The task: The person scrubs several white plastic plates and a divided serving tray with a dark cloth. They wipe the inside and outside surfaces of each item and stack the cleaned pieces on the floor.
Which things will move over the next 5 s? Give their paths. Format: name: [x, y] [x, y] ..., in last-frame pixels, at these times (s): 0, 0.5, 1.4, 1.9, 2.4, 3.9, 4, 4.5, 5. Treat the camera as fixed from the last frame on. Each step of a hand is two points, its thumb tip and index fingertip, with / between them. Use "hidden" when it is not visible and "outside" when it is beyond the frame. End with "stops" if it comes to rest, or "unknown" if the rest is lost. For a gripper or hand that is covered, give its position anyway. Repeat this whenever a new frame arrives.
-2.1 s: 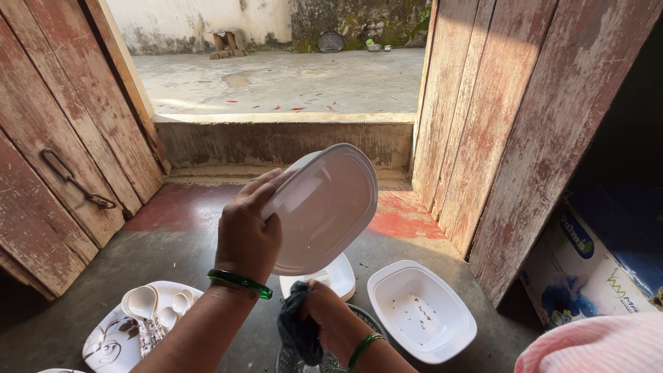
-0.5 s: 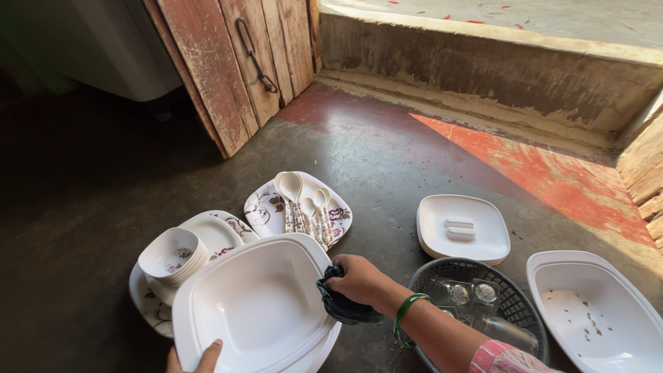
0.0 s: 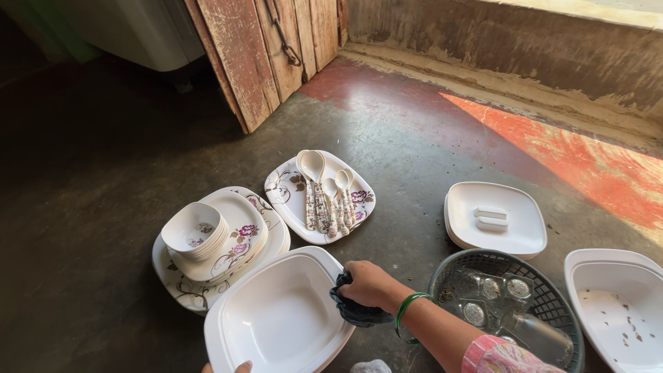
white plastic serving bowl: [278, 315] [286, 311] [281, 301] [277, 298] [264, 284] [300, 277] [300, 277] hidden hidden
dark cloth: [355, 304] [352, 295] [347, 295] [338, 282] [322, 271] [376, 240] [407, 236] outside outside
left hand: [246, 354]/[235, 335] [253, 358]/[238, 357] [210, 297]/[222, 311] [215, 289]/[229, 296] [198, 275]/[211, 283] [305, 206]/[313, 201] [352, 194]/[361, 193] [630, 202]/[615, 203] outside
right hand: [341, 291]/[347, 280] [343, 284]/[350, 272] [329, 281]/[341, 267] [323, 270]/[333, 259] [308, 257]/[316, 246] [360, 216]/[364, 205] [389, 212]/[388, 204] [656, 215]/[638, 206] outside

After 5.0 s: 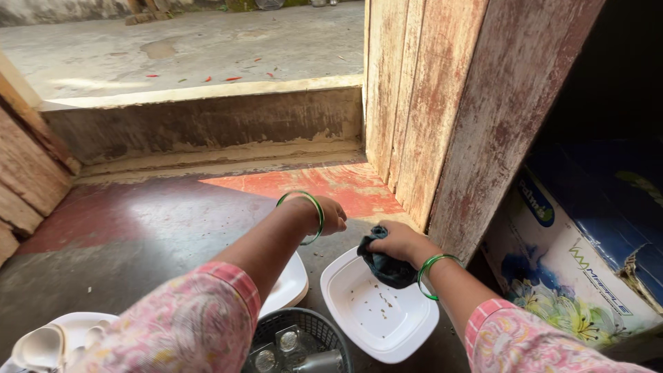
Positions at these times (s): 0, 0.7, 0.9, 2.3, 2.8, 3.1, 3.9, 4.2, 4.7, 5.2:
white plastic serving bowl: [379, 305] [377, 290] [375, 289] [283, 237] [305, 226] [316, 229] [293, 214] [310, 236] [318, 219] [324, 256]
dark cloth: [385, 261] [405, 280] [404, 278] [285, 231] [312, 214] [267, 222] [273, 247] [311, 211] [279, 243] [298, 196]
left hand: [342, 224]/[340, 219] [344, 237]/[337, 241] [341, 241]/[335, 246] [229, 188]/[233, 174] [254, 171]/[259, 157] [266, 149]/[271, 162] [240, 139]/[247, 146] [274, 153]/[277, 160] [269, 145]/[269, 151] [299, 171]/[291, 177]
right hand: [367, 248]/[373, 237] [404, 272]/[407, 262] [405, 270]/[405, 260] [273, 213]/[298, 165] [313, 210]/[334, 187] [271, 219]/[262, 181] [288, 251]/[242, 231] [320, 211]/[294, 200] [278, 247]/[271, 193] [303, 193]/[302, 130]

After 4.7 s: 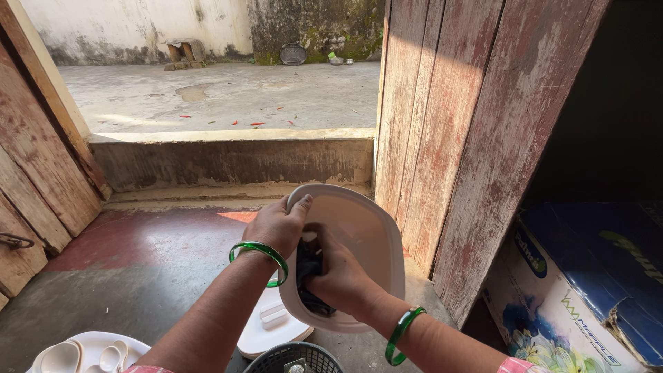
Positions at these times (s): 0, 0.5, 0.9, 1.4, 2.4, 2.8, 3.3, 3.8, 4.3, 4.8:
white plastic serving bowl: [344, 258] [347, 289] [353, 276] [327, 304] [329, 302] [317, 298] [304, 317] [311, 303] [313, 282] [320, 269]
dark cloth: [310, 276] [329, 238] [370, 239] [327, 248] [337, 250] [324, 245] [290, 265] [343, 256] [328, 266] [287, 309]
left hand: [308, 197]/[305, 200] [330, 218]/[321, 222] [326, 228]/[327, 215] [297, 258]/[314, 232] [290, 263]/[309, 238] [287, 258]/[304, 229] [288, 273]/[292, 267] [282, 248]/[294, 220] [280, 236]/[285, 210] [297, 214]/[291, 205]
right hand: [309, 279]/[306, 234] [332, 236]/[337, 188] [378, 227]/[377, 208] [340, 242]/[327, 212] [334, 235]/[345, 210] [331, 243]/[337, 215] [302, 269]/[292, 242] [347, 240]/[348, 214] [320, 256]/[353, 233] [290, 297]/[273, 271]

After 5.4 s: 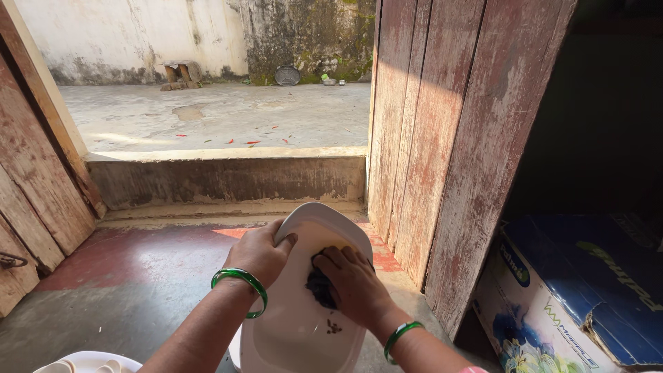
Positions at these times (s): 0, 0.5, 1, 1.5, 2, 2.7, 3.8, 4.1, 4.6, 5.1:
white plastic serving bowl: [305, 292] [306, 274] [298, 266] [303, 286] [302, 297] [292, 283] [303, 285] [310, 285] [314, 274] [297, 286]
dark cloth: [323, 283] [265, 329] [277, 298] [372, 243] [361, 266] [294, 216] [312, 220] [339, 219] [350, 221] [311, 234]
left hand: [293, 238]/[290, 225] [274, 226]/[268, 211] [254, 237]/[247, 225] [254, 209]/[256, 222] [299, 220]/[299, 244] [267, 187]/[282, 223] [289, 199]/[296, 241] [293, 200]/[293, 239] [290, 198]/[291, 248] [287, 198]/[285, 240]
right hand: [330, 287]/[317, 262] [256, 329]/[256, 292] [274, 305]/[284, 303] [359, 234]/[353, 257] [368, 227]/[358, 249] [298, 213]/[296, 186] [319, 212]/[309, 200] [341, 204]/[333, 208] [352, 202]/[344, 198] [317, 221]/[312, 209]

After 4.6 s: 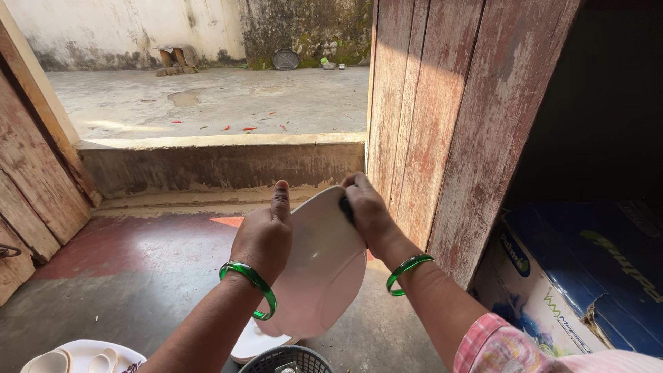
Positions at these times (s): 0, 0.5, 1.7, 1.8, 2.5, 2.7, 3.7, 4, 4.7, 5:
white plastic serving bowl: [309, 265] [291, 278] [295, 279] [293, 282] [292, 244] [287, 239] [271, 226] [288, 237] [258, 254] [254, 262]
dark cloth: [347, 209] [305, 223] [312, 208] [288, 218] [353, 287] [353, 234] [283, 236] [338, 234] [259, 206] [243, 235]
left hand: [283, 185]/[285, 238] [279, 185]/[279, 229] [285, 200]/[285, 219] [281, 193]/[289, 219] [233, 174]/[262, 206] [224, 174]/[255, 201] [226, 165]/[256, 193] [246, 174]/[269, 207] [242, 175]/[268, 219] [222, 172]/[250, 217]
right hand: [349, 190]/[341, 186] [312, 210]/[306, 198] [314, 204]/[310, 186] [295, 213]/[288, 189] [357, 227]/[337, 227] [363, 219]/[343, 222] [310, 204]/[313, 181] [355, 205]/[351, 193] [259, 211]/[263, 158] [246, 201]/[238, 181]

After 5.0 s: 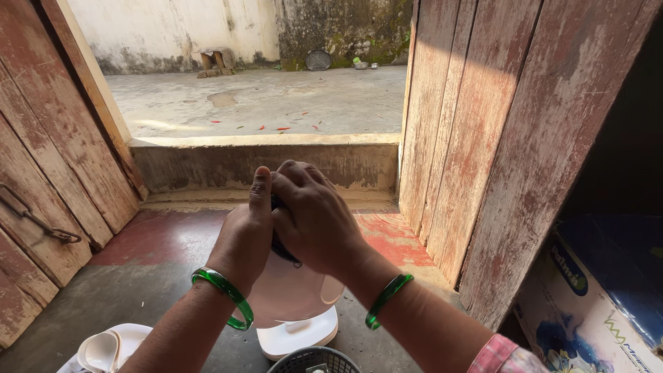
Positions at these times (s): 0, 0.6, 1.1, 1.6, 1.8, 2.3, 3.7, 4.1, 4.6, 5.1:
white plastic serving bowl: [290, 264] [295, 253] [309, 253] [305, 280] [319, 260] [310, 233] [339, 245] [348, 261] [373, 300] [346, 308]
dark cloth: [282, 236] [343, 207] [359, 194] [323, 237] [372, 225] [368, 262] [418, 246] [443, 247] [323, 225] [358, 230]
left hand: [262, 171]/[286, 217] [269, 179]/[274, 204] [275, 172]/[293, 218] [300, 202]/[294, 245] [311, 210]/[308, 235] [260, 181]/[276, 208] [252, 190]/[275, 202] [285, 215]/[308, 239] [335, 257]/[335, 243] [328, 270]/[330, 254]
right hand: [285, 202]/[277, 182] [347, 183]/[338, 186] [353, 174]/[344, 168] [320, 209]/[312, 191] [364, 200]/[353, 202] [364, 236]/[341, 231] [419, 229]/[399, 222] [447, 211]/[436, 237] [323, 205]/[317, 213] [359, 204]/[354, 209]

